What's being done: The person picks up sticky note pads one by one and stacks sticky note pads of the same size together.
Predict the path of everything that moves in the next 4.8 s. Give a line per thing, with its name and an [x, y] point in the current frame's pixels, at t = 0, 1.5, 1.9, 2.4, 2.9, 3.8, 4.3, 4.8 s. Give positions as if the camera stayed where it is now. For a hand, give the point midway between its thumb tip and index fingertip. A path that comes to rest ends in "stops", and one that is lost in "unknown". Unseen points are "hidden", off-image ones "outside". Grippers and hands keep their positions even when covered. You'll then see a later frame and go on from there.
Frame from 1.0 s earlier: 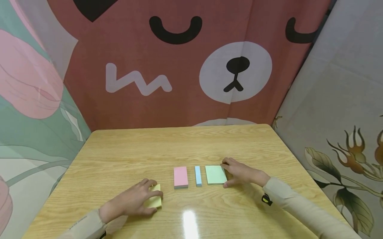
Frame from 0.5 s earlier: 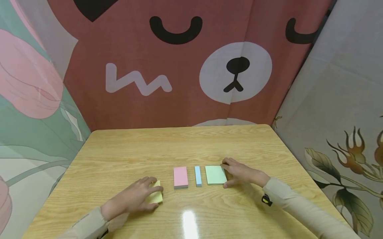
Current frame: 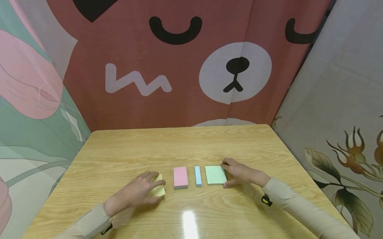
yellow square sticky note pad: [155, 187] [170, 176] [175, 174] [182, 173] [192, 171] [200, 172] [205, 171] [210, 172]
left hand: [164, 190] [178, 180] [183, 178] [189, 178] [198, 176] [207, 176] [211, 175] [217, 176]

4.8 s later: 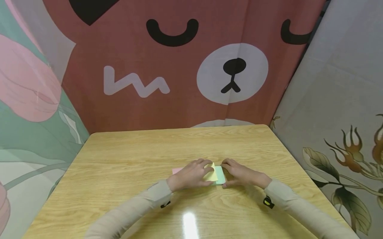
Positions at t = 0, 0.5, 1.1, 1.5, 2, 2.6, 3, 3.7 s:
yellow square sticky note pad: [208, 173] [213, 173] [216, 174] stops
left hand: [215, 176] [219, 178] [222, 180] [223, 180] [222, 181] [221, 181] [216, 178] [212, 180]

